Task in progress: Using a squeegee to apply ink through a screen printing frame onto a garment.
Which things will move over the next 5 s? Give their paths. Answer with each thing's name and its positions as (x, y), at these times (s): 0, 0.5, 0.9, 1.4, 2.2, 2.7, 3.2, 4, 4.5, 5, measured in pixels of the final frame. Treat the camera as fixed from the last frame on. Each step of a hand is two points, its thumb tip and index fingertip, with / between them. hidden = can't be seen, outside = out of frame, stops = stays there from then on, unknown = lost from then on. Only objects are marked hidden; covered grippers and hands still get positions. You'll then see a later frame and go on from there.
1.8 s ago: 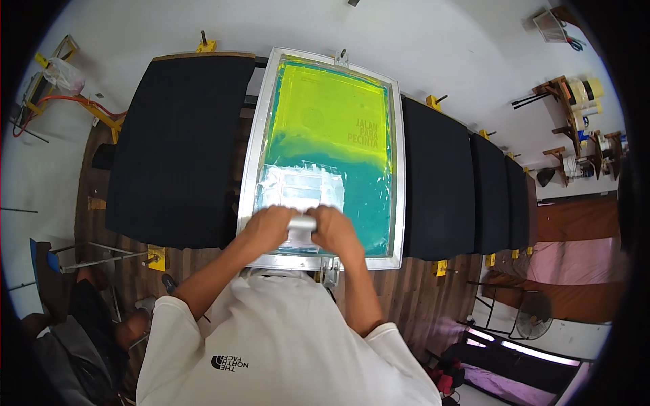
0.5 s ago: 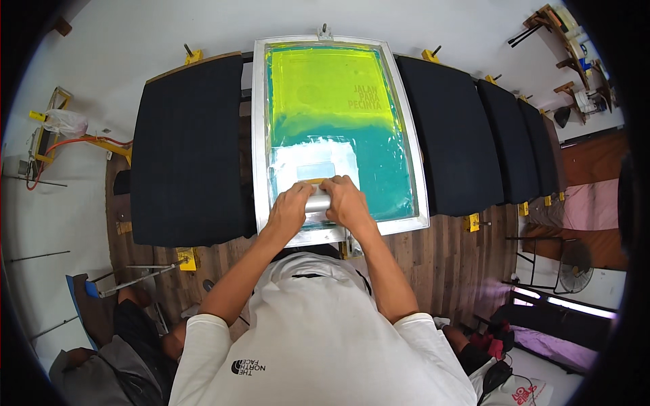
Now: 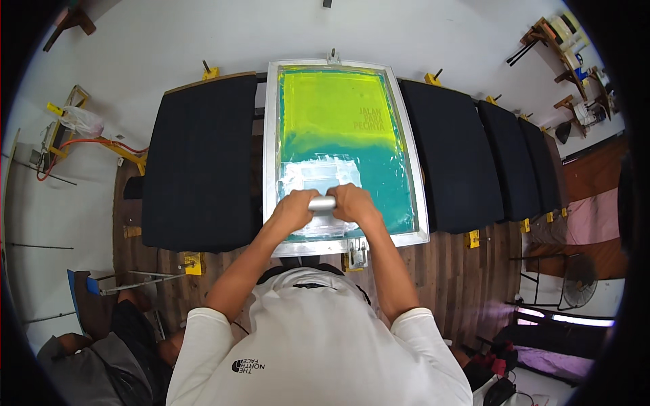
aluminum-handled squeegee: (322, 204) (323, 225) (325, 238) (321, 186) (323, 232) (322, 211) (323, 209) (324, 211) (323, 216) (325, 224)
left hand: (309, 209)/(319, 201) (305, 228)/(317, 219) (309, 241)/(323, 230) (306, 191)/(312, 187) (308, 239)/(320, 223) (306, 221)/(318, 204) (309, 217)/(318, 203) (310, 218)/(321, 202) (310, 226)/(319, 209) (308, 240)/(321, 220)
right hand: (338, 213)/(331, 205) (335, 230)/(330, 218) (339, 245)/(329, 224) (333, 191)/(326, 182) (335, 242)/(331, 225) (336, 224)/(329, 207) (337, 218)/(329, 203) (341, 221)/(332, 200) (339, 231)/(328, 208) (340, 242)/(330, 220)

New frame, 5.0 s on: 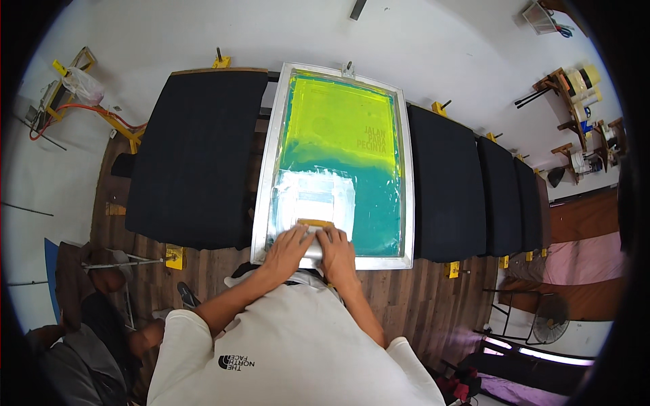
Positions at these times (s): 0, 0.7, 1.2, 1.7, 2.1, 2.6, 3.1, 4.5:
aluminum-handled squeegee: (314, 238) (312, 240) (315, 195) (314, 235) (314, 249) (314, 250) (313, 250) (316, 254)
left hand: (295, 251)/(310, 234) (296, 243)/(311, 230) (298, 199)/(311, 192) (297, 238)/(309, 225) (295, 253)/(310, 239) (290, 256)/(306, 240) (290, 257)/(305, 239) (293, 261)/(309, 242)
right hand: (326, 258)/(319, 234) (328, 249)/(318, 232) (327, 203)/(321, 193) (324, 245)/(321, 228) (327, 264)/(323, 241) (341, 277)/(338, 279) (342, 274)/(343, 283) (350, 276)/(344, 284)

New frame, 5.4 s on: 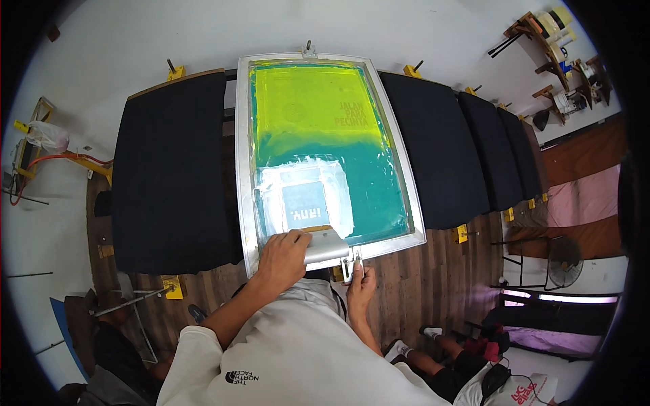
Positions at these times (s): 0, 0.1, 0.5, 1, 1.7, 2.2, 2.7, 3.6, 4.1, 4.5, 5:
aluminum-handled squeegee: (319, 246) (320, 245) (320, 247) (320, 245) (313, 237) (313, 243) (304, 215) (302, 236) (324, 238) (302, 203) (305, 206)
left hand: (297, 260)/(308, 237) (298, 259)/(309, 237) (299, 260)/(309, 238) (299, 258)/(310, 236) (294, 245)/(307, 235) (292, 251)/(308, 233) (287, 222)/(302, 206) (288, 244)/(301, 230) (305, 242)/(319, 229) (287, 202)/(298, 195) (286, 210)/(299, 193)
right hand: (359, 264)/(354, 273) (360, 264)/(355, 274) (360, 263)/(356, 274) (361, 262)/(354, 272) (333, 247)/(320, 236) (327, 249)/(318, 232) (322, 224)/(312, 208) (322, 241)/(310, 230) (341, 242)/(331, 229) (319, 205)/(309, 192) (322, 209)/(311, 198)

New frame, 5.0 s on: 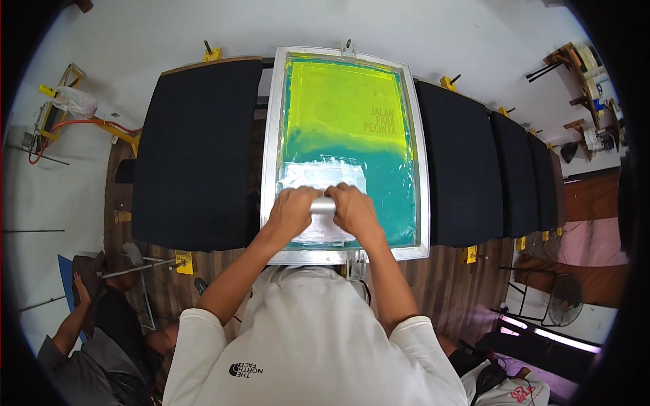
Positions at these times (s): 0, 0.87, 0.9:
aluminum-handled squeegee: (323, 205) (316, 243) (316, 247)
left hand: (305, 207)/(319, 192) (297, 246)/(315, 225) (297, 253)/(315, 232)
right hand: (339, 210)/(331, 198) (332, 246)/(324, 230) (332, 254)/(323, 238)

